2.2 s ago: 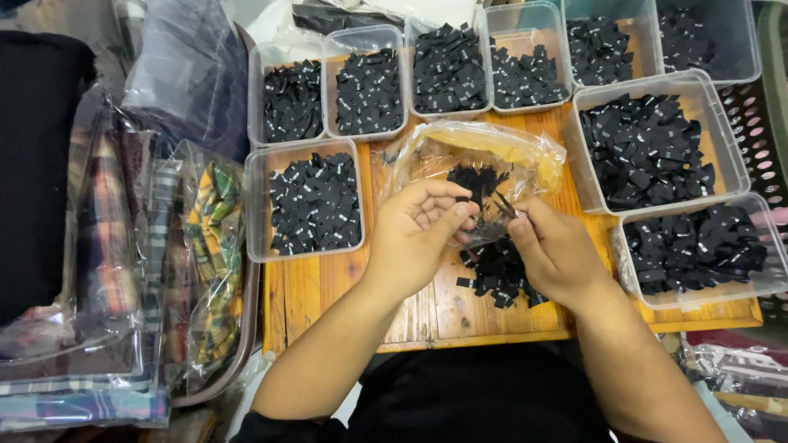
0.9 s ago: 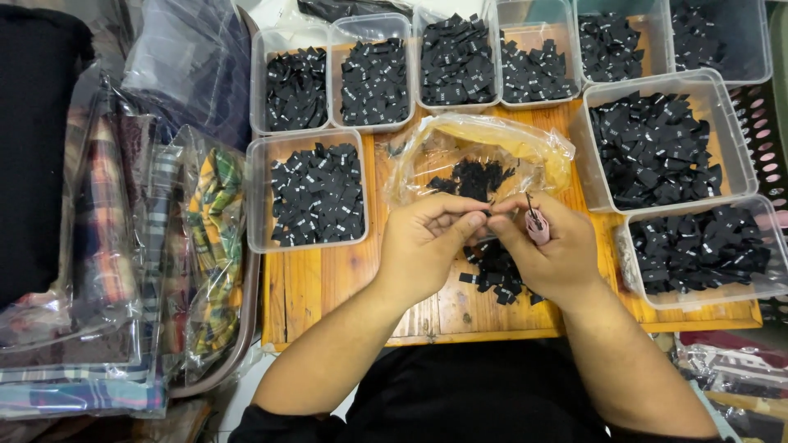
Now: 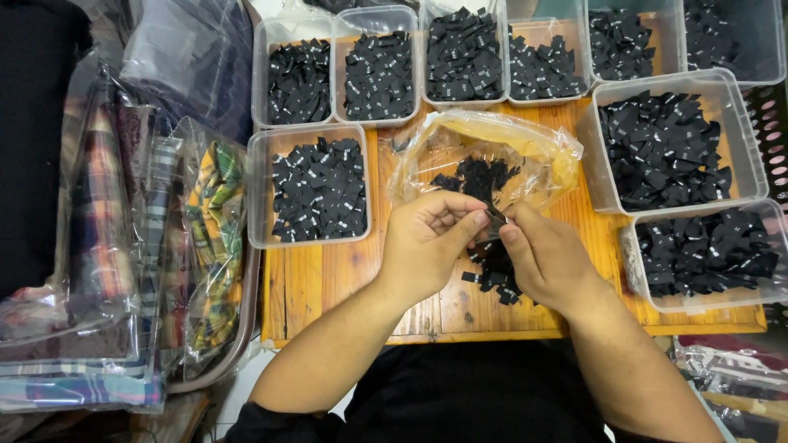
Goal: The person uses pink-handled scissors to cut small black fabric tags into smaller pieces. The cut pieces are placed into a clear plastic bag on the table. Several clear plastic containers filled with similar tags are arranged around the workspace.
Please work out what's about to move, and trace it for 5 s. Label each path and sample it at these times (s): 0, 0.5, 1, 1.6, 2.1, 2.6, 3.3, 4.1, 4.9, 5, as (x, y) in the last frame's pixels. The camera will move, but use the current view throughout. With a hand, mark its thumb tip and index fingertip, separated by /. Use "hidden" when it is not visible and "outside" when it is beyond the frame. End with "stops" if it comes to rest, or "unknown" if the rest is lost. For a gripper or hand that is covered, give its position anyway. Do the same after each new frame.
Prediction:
pink-handled thread snips: (506, 225) (504, 225) (504, 227) (502, 225) (522, 213) (526, 215) (613, 275) (741, 299) (560, 297) (553, 289)
small black fabric tag: (489, 213) (487, 212) (487, 212) (488, 213) (476, 201) (482, 204) hidden hidden hidden hidden
left hand: (484, 213)/(486, 204) (480, 212)/(483, 205) (483, 212)/(486, 205) (480, 214)/(482, 205) (465, 206)/(477, 189) (473, 210)/(476, 184) (513, 248)/(524, 243) (433, 280)/(443, 295) (485, 285)/(490, 278) (486, 281)/(491, 276)
right hand: (504, 226)/(500, 231) (506, 226)/(500, 230) (506, 227)/(501, 235) (505, 225)/(504, 236) (512, 217)/(528, 197) (513, 218)/(509, 177) (569, 268)/(576, 252) (684, 279)/(725, 237) (517, 294)/(513, 268) (509, 289)/(506, 270)

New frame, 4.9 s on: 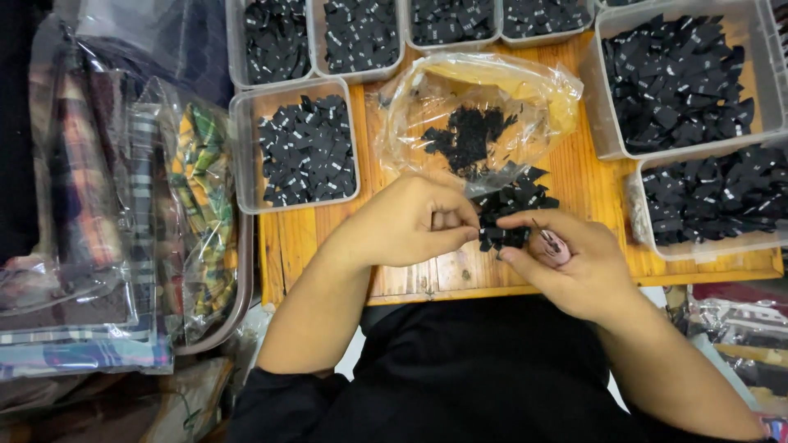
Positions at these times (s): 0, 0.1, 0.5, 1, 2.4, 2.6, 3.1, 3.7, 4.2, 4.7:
pink-handled thread snips: (553, 246) (545, 238) (541, 213) (550, 191) (501, 198) (500, 197) (496, 195) (494, 190) (493, 187) (505, 181)
small black fabric tag: (490, 233) (488, 231) (486, 213) (493, 188) (483, 178) (482, 177) (481, 179) (478, 177) (477, 174) (483, 174)
left hand: (472, 236)/(477, 229) (472, 233)/(477, 228) (474, 208)/(484, 211) (476, 184)/(484, 168) (476, 179)/(481, 171) (475, 177)/(479, 172) (475, 180)/(479, 174) (474, 177)/(477, 171) (473, 175)/(476, 170) (472, 171)/(474, 160)
right hand: (507, 246)/(503, 219) (499, 241)/(495, 222) (500, 217)/(499, 210) (504, 195)/(503, 190) (507, 200)/(493, 202) (503, 198)/(492, 199) (506, 196)/(486, 204) (500, 190)/(485, 201) (495, 187)/(481, 198) (517, 173)/(499, 201)

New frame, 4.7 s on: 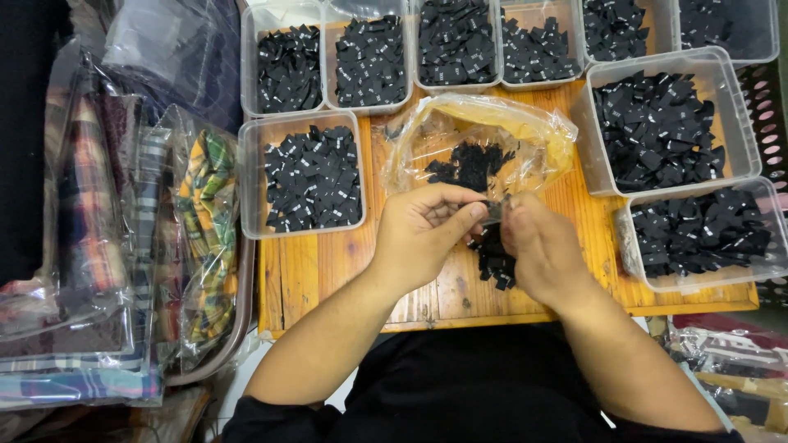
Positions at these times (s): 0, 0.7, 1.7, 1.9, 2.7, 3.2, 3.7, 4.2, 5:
pink-handled thread snips: (508, 215) (545, 219) (562, 232) (561, 235) (551, 230) (508, 236) (506, 235) (502, 232) (502, 227)
small black fabric tag: (491, 209) (489, 215) (509, 228) (504, 228) (503, 222) (493, 221) (492, 223) (489, 223) (487, 216)
left hand: (481, 206)/(483, 196) (490, 221)/(493, 190) (506, 243)/(511, 216) (500, 239)/(504, 224) (491, 225)/(494, 213) (485, 222)/(489, 214) (488, 228)/(489, 226) (486, 226)/(488, 222) (483, 219)/(487, 212)
right hand: (520, 209)/(501, 234) (506, 214)/(505, 208) (516, 234)/(514, 229) (514, 237)/(513, 224) (514, 228)/(511, 209) (513, 238)/(497, 244) (509, 236)/(492, 242) (509, 232)/(494, 244) (507, 228)/(492, 241)

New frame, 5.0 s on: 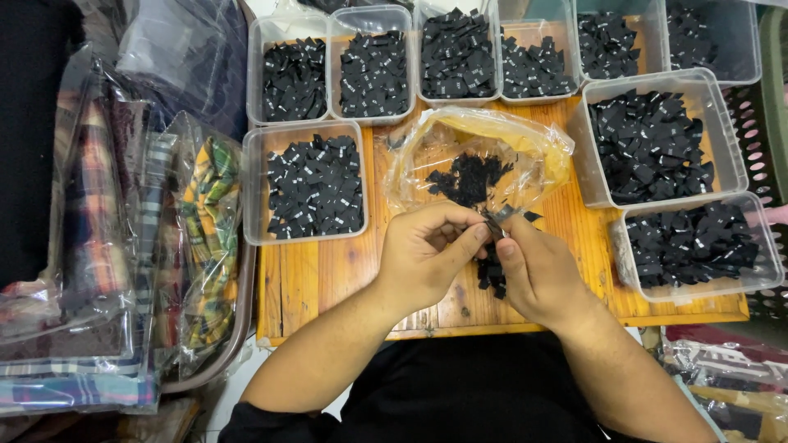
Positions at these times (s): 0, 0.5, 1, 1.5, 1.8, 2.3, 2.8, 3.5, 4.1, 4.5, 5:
pink-handled thread snips: (502, 236) (510, 214) (514, 218) (532, 220) (547, 232) (520, 275) (541, 255) (567, 229) (560, 217) (559, 212) (559, 203)
small black fabric tag: (489, 225) (444, 196) hidden hidden hidden hidden hidden hidden hidden hidden hidden
small black fabric tag: hidden hidden hidden hidden hidden hidden hidden (531, 240) (505, 217) (506, 211) (508, 199)
left hand: (485, 228)/(489, 221) (439, 201)/(445, 188) (345, 194)/(353, 182) (322, 196)/(339, 175) (358, 186)/(363, 178) (441, 213)/(449, 205) (461, 243)/(473, 232) (529, 237)/(543, 222) (496, 217)/(501, 204) (496, 223)/(504, 204) (499, 206)/(506, 183)
right hand: (507, 237)/(492, 249) (494, 215)/(518, 198) (499, 216)/(498, 173) (508, 218)/(519, 179) (527, 236)/(521, 224) (511, 282)/(507, 265) (519, 263)/(516, 248) (527, 243)/(531, 236) (519, 227)/(519, 215) (517, 212)/(520, 204) (518, 200)/(518, 197)

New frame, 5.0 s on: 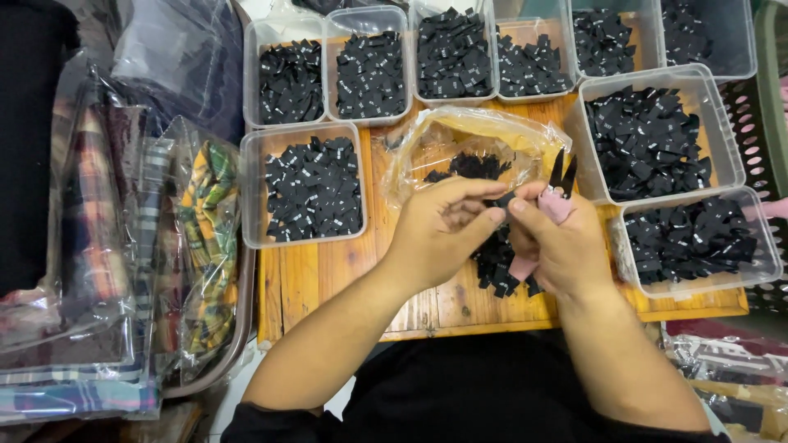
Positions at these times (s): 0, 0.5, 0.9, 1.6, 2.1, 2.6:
pink-handled thread snips: (555, 204) (522, 216) (509, 219) (503, 221) stops
small black fabric tag: (505, 201) (488, 195) (485, 194) (490, 206) stops
left hand: (495, 208)/(502, 185) (486, 198)/(484, 188) (481, 196)/(480, 185) (486, 203)/(488, 196) stops
right hand: (514, 202)/(514, 198) (526, 216)/(491, 218) (514, 223)/(492, 234) (512, 226)/(493, 239) (511, 224)/(494, 240) (509, 220)/(500, 240)

